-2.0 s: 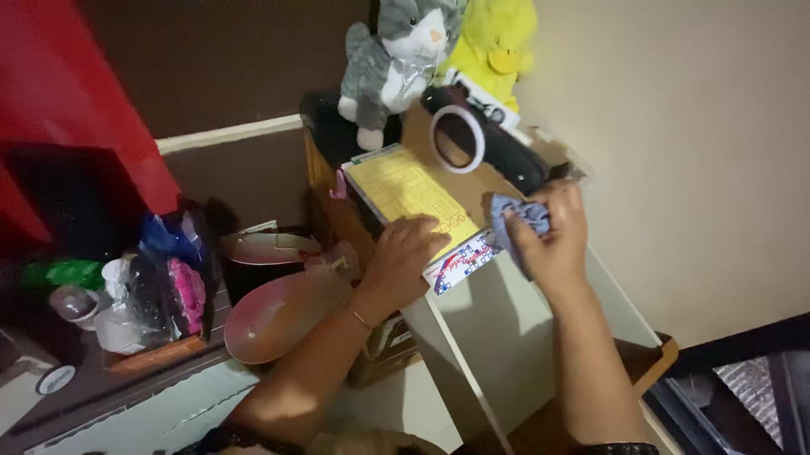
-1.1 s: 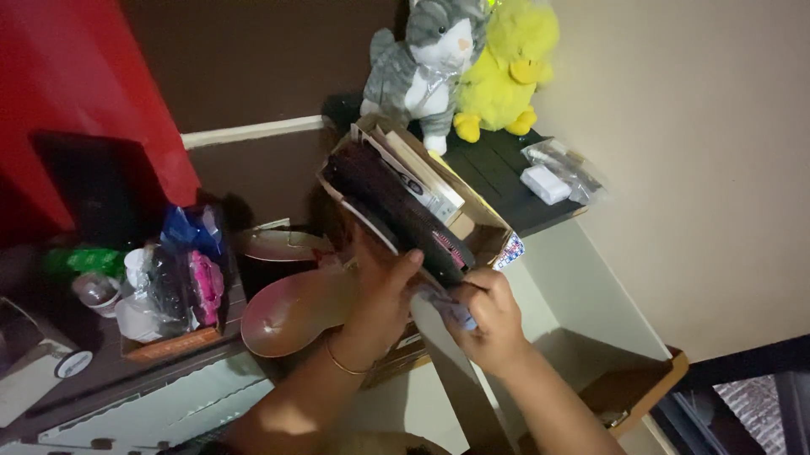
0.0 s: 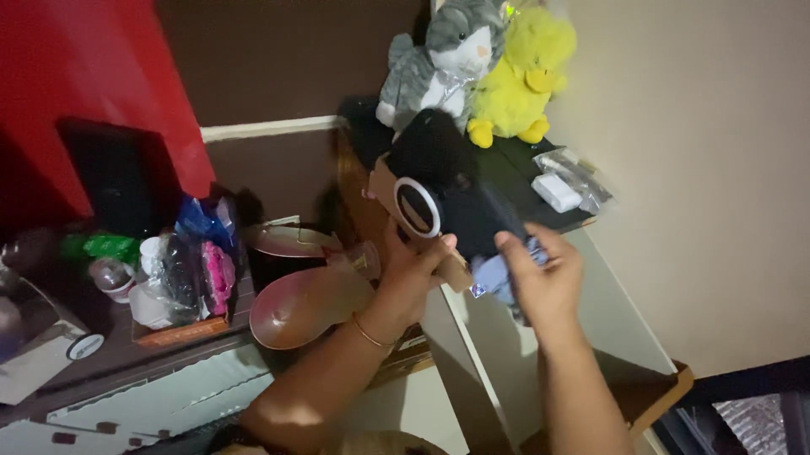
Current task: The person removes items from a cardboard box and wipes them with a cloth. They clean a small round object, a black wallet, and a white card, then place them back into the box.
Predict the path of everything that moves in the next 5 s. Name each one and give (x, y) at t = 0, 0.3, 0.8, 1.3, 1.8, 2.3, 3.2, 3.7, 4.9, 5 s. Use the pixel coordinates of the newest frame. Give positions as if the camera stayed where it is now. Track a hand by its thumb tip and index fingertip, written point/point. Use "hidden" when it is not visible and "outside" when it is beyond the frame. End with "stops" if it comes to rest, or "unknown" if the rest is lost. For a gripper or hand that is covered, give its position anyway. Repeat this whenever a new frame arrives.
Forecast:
brown cardboard box: (437, 215) (452, 214) (451, 216) (451, 213) (444, 214) (446, 215) (456, 217) (454, 215) (444, 211) (442, 210)
light blue cloth: (504, 276) (572, 251) (570, 242) (568, 235) (493, 254) (497, 265) hidden hidden (478, 201) (483, 200)
black zip wallet: (458, 190) (567, 135) (511, 176) (510, 183) stops
small white card pack: (462, 187) (458, 197) (464, 198) (467, 195) (465, 183) (461, 185) (535, 171) (522, 177) stops
left hand: (457, 231)/(399, 211) (452, 235)/(405, 210) (456, 236)/(402, 214) (451, 238)/(397, 210) (460, 244)/(407, 211) stops
right hand: (501, 240)/(507, 235) (586, 203)/(585, 217) (526, 216)/(542, 202) (577, 218)/(568, 191) (465, 243)/(484, 204) (479, 223)/(484, 216) (569, 198)/(567, 197) (554, 190)/(560, 175) (472, 207)/(465, 190) (476, 202)/(472, 192)

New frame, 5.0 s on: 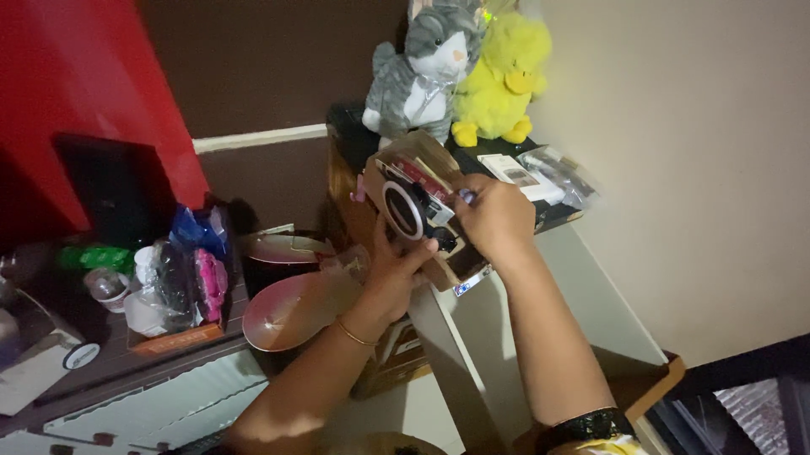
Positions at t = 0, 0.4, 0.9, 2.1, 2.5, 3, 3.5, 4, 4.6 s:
brown cardboard box: (428, 209) (441, 227) (536, 305) (595, 345) (582, 347) (569, 351) (553, 356) (542, 363) (549, 348)
light blue cloth: (467, 197) (498, 224) (586, 340) (573, 421) (567, 423) (570, 426) (576, 430) (573, 432) (572, 424)
white and red printed cards: (421, 183) (445, 205) (539, 291) (574, 349) (569, 370) (537, 377) (545, 375) (621, 316) (436, 176)
black wristwatch: (442, 238) (447, 253) (522, 332) hidden hidden hidden hidden (508, 362) (507, 356)
round clip-on ring light: (402, 210) (409, 230) (503, 289) (561, 299) (545, 303) (545, 298) (533, 307) (522, 316) (527, 311)
left hand: (440, 239)/(385, 211) (452, 262)/(397, 214) (509, 340)/(496, 270) (593, 363)/(591, 336) (581, 355)/(621, 339) (573, 362)/(592, 352) (564, 356)/(574, 355) (587, 300)/(601, 289) (434, 168)/(409, 154)
right hand: (460, 199)/(456, 190) (484, 224)/(484, 212) (567, 330)/(563, 313) (594, 376)/(589, 372) (583, 378)/(583, 366) (583, 381)/(580, 368) (583, 369)/(576, 358) (582, 381)/(582, 383) (580, 375)/(575, 376)

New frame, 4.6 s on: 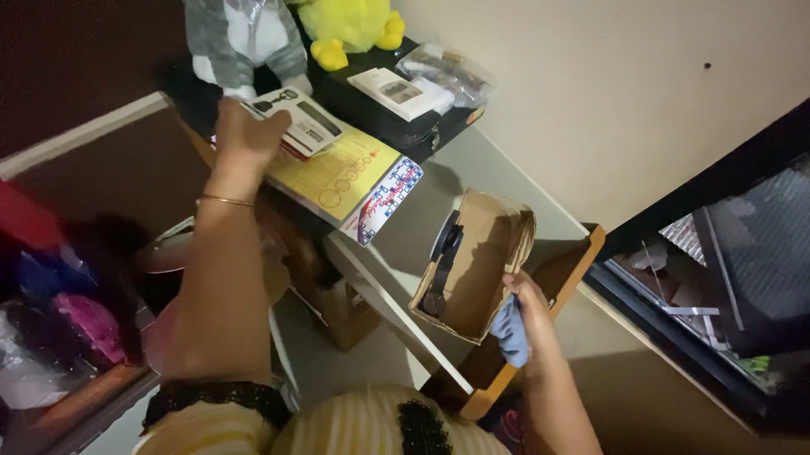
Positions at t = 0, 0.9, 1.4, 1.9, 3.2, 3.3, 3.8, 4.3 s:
brown cardboard box: (475, 265) (503, 257) (501, 260) (493, 268) (511, 262) (500, 262) (478, 252) (484, 253)
light blue cloth: (509, 329) (511, 331) (513, 331) (511, 330) (520, 333) (515, 336) (576, 286) (497, 204)
black wristwatch: (438, 286) hidden hidden (500, 250) (343, 150) stops
round clip-on ring light: (445, 236) (465, 227) (465, 230) hidden (484, 222) (473, 227) (461, 229) (463, 228)
left hand: (291, 114)/(258, 105) (477, 293)/(463, 301) (475, 288)/(478, 297) (524, 242)/(521, 228) (490, 275)/(457, 204) (487, 256)/(454, 208) (474, 254)/(458, 209) (485, 249)/(475, 201)
right hand: (507, 281)/(504, 283) (521, 281)/(516, 275) (516, 286)/(511, 279) (520, 280)/(506, 286) (526, 276)/(513, 266) (521, 273)/(512, 260) (597, 268)/(589, 262) (491, 216)/(500, 188)

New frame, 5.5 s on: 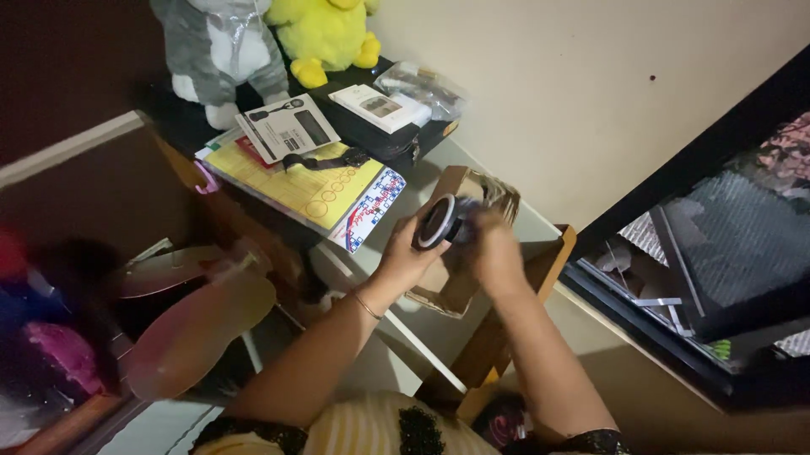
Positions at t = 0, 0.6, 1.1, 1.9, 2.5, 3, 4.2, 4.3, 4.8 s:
brown cardboard box: (461, 243) (462, 240) (465, 234) (463, 240) (465, 231) (461, 229) (451, 223) (452, 220) (463, 231)
light blue cloth: (470, 220) (482, 215) (427, 284) (457, 209) (426, 276) (433, 296) (458, 259) (459, 257) (480, 235)
round clip-on ring light: (437, 221) (444, 226) (438, 221) (435, 218) (429, 218) (431, 218) (429, 214) (425, 211) (461, 222)
left hand: (448, 246)/(434, 203) (453, 253)/(436, 203) (454, 247)/(434, 199) (455, 234)/(439, 196) (451, 237)/(434, 197) (450, 240)/(429, 202) (453, 232)/(426, 193) (454, 230)/(423, 192) (418, 216)/(433, 203)
right hand: (468, 243)/(462, 219) (464, 239)/(461, 237) (438, 282)/(433, 275) (448, 222)/(450, 200) (425, 286)/(415, 267) (452, 311)/(433, 306) (464, 256)/(457, 241) (458, 273)/(455, 237) (440, 234)/(454, 230)

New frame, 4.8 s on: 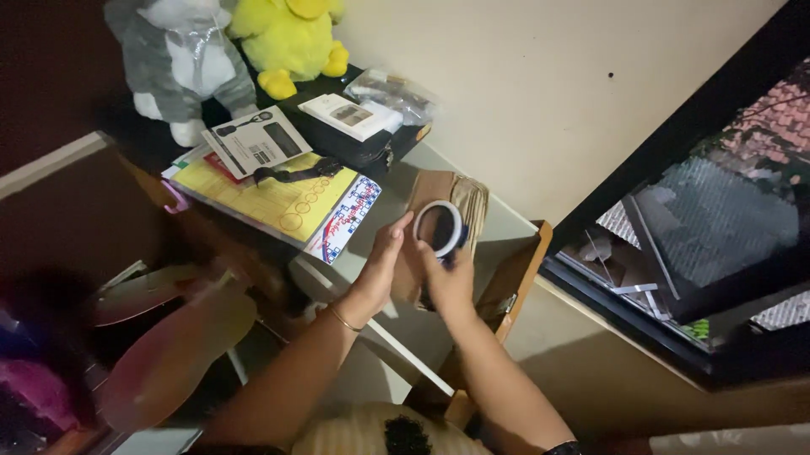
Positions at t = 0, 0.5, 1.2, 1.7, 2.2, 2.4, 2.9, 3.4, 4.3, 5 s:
brown cardboard box: (440, 238) (593, 245) (630, 284) (640, 276) (630, 279) (667, 270) (642, 274) (622, 284) (552, 234) (436, 225)
light blue cloth: (458, 240) (621, 302) (636, 320) (641, 317) (625, 316) (641, 314) (629, 315) (617, 319) hidden hidden
round clip-on ring light: (438, 229) (642, 256) (658, 303) hidden hidden hidden hidden (643, 306) (588, 236) (409, 237)
left hand: (393, 227)/(409, 212) (412, 234)/(414, 226) (415, 245)/(414, 234) (416, 244)/(416, 234) (416, 244)/(416, 234) (417, 246)/(416, 235) (418, 245)/(418, 235) (418, 244)/(420, 234) (430, 251)/(431, 241) (441, 276)/(387, 208)
right hand: (418, 242)/(432, 237) (632, 271)/(621, 269) (675, 301)/(666, 288) (659, 297)/(646, 289) (644, 299)/(629, 290) (667, 290)/(657, 281) (649, 296)/(636, 292) (640, 299)/(625, 296) (574, 250)/(595, 240) (406, 300)/(413, 258)

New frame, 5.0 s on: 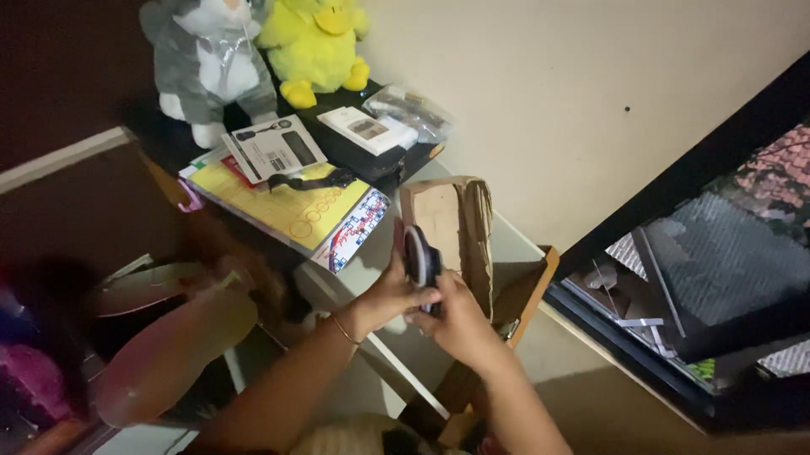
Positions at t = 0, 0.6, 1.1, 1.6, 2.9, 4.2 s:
brown cardboard box: (445, 246) (456, 276) (462, 282) (469, 276) (442, 262) (415, 244)
light blue cloth: hidden (464, 232) (493, 239) hidden (490, 315) (495, 289)
round clip-on ring light: (418, 257) (430, 259) (443, 267) (440, 267) (398, 245) hidden
left hand: (446, 298)/(397, 226) (435, 282)/(435, 221) (434, 290)/(438, 231) (439, 292)/(439, 238) (411, 270)/(410, 280) (388, 299)/(395, 300)
right hand: (410, 320)/(420, 278) (463, 257)/(469, 244) (475, 263)/(474, 253) (429, 300)/(434, 291) (497, 339)/(490, 324) (502, 303)/(497, 287)

